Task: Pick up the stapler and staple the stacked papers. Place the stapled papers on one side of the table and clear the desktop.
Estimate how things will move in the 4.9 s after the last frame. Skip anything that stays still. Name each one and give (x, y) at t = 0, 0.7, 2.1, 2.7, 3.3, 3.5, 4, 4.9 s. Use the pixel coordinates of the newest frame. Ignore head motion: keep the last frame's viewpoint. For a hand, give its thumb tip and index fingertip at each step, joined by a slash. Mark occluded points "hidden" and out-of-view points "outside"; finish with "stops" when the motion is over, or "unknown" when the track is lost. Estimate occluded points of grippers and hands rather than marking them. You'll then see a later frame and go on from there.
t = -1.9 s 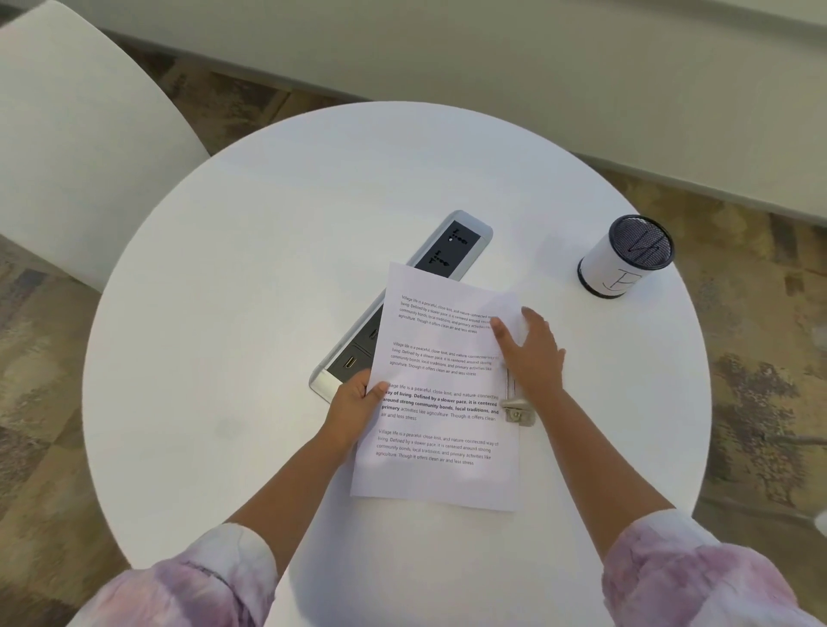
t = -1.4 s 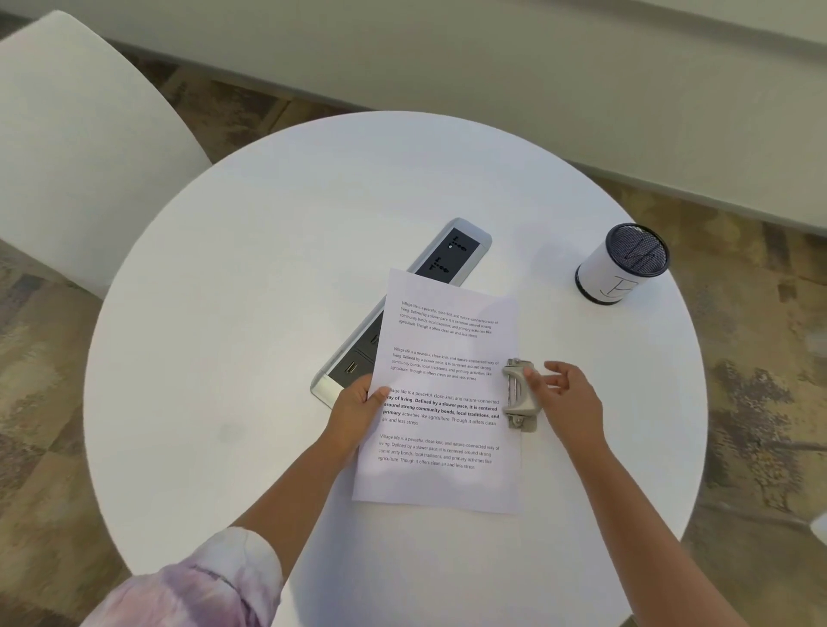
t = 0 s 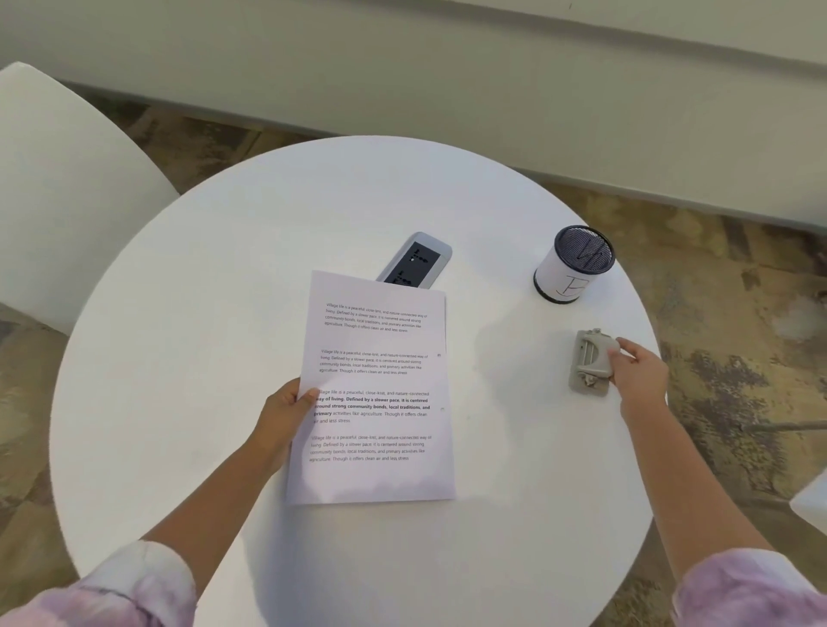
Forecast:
stack of printed white papers: (376, 388) (375, 390) (352, 290) (359, 274) (298, 240) (293, 230) (287, 219) (290, 219)
left hand: (317, 391)/(324, 383) (318, 390)/(327, 381) (269, 301)/(284, 289) (277, 314)/(293, 309) (221, 270)/(236, 270) (213, 247)/(221, 237) (221, 226)/(226, 217) (249, 238)/(243, 204)
right hand: (611, 348)/(616, 340) (615, 345)/(630, 340) (399, 341)/(403, 325) (388, 359)/(399, 348) (354, 308)/(351, 301) (337, 298)/(330, 295) (332, 269)/(327, 265) (315, 272)/(341, 231)

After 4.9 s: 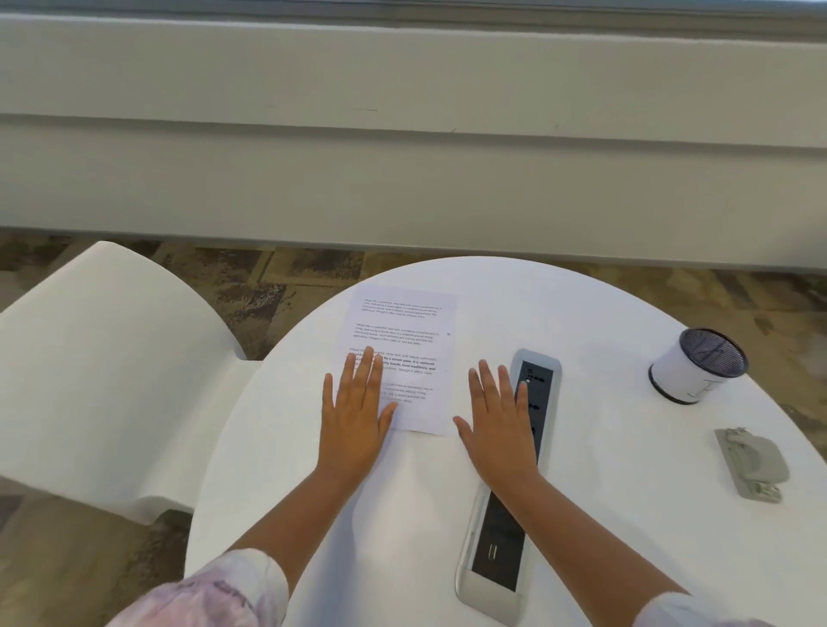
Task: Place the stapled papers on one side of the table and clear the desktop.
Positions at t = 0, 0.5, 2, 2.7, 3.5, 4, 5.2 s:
left hand: (395, 396)/(375, 358) (488, 428)/(448, 372) (617, 552)/(542, 474) (554, 543)/(495, 495) stops
right hand: (456, 417)/(477, 370) (539, 427)/(585, 368) (700, 526)/(686, 482) (675, 558)/(669, 535) (667, 566)/(664, 559) (667, 560)/(661, 556) (669, 526)/(667, 525)

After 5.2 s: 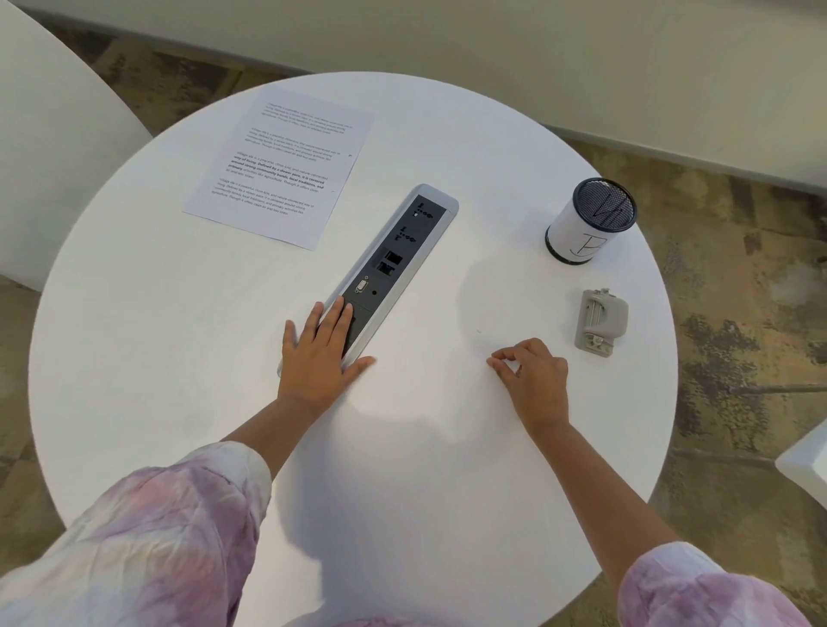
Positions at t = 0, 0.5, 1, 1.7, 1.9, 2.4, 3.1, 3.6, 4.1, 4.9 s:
right hand: (494, 359)/(495, 359) (606, 212)/(604, 215) (625, 192)/(625, 194) (623, 188)/(622, 190) (585, 202)/(583, 204) (494, 333)/(494, 330) (482, 330)/(485, 333) (500, 322)/(501, 325) (496, 319)/(488, 322) (606, 245)/(544, 249)

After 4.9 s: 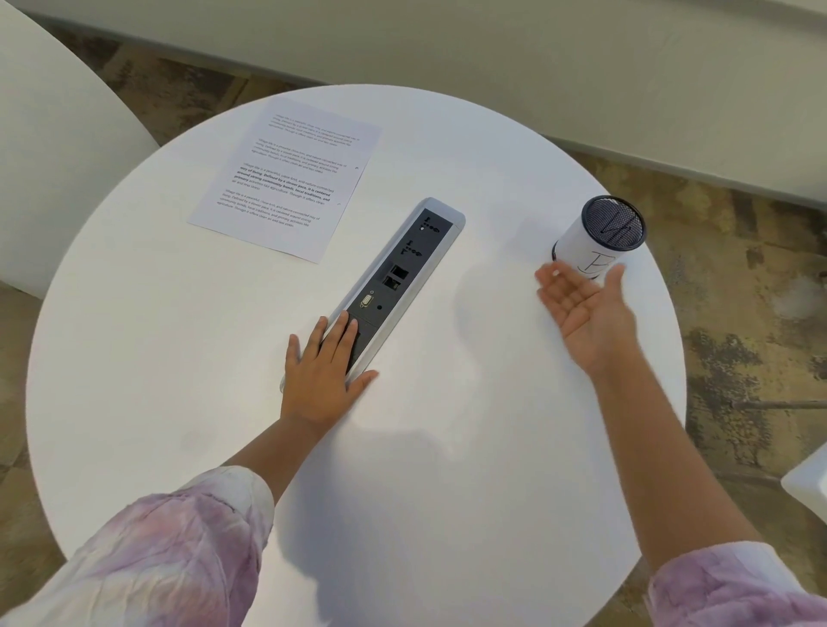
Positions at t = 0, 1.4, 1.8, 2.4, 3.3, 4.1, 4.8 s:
left hand: (373, 363)/(349, 330) (372, 358)/(350, 334) (374, 362)/(349, 323) (352, 388)/(343, 329) stops
right hand: (616, 264)/(553, 267) (460, 375)/(486, 333) (560, 358)/(537, 339) (491, 367)/(490, 360) (494, 356)/(494, 361) (498, 356)/(495, 366) (489, 357)/(491, 365)

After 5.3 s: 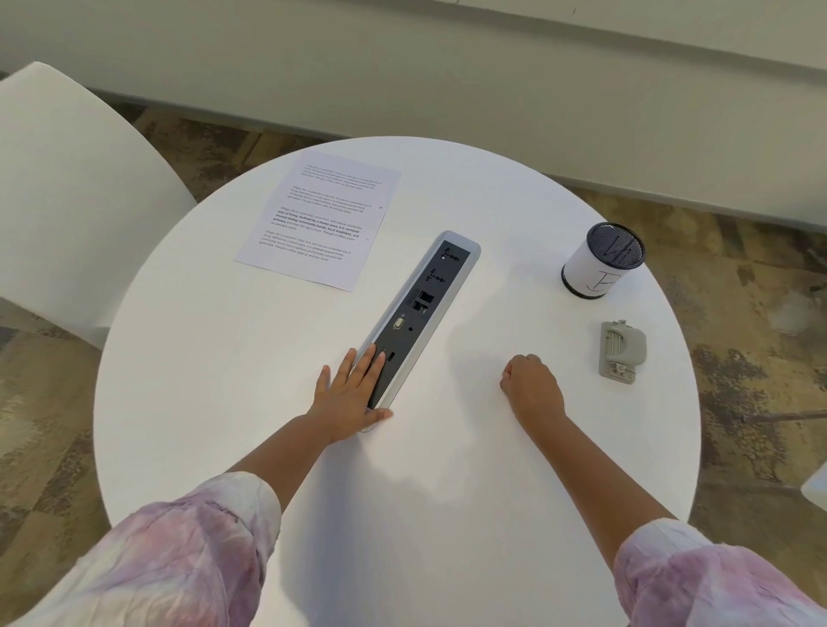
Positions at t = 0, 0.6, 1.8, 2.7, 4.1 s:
right hand: (523, 376)/(515, 379) (522, 368)/(514, 372) (517, 374)/(517, 377) (533, 356)/(541, 359) (551, 309)/(553, 300)

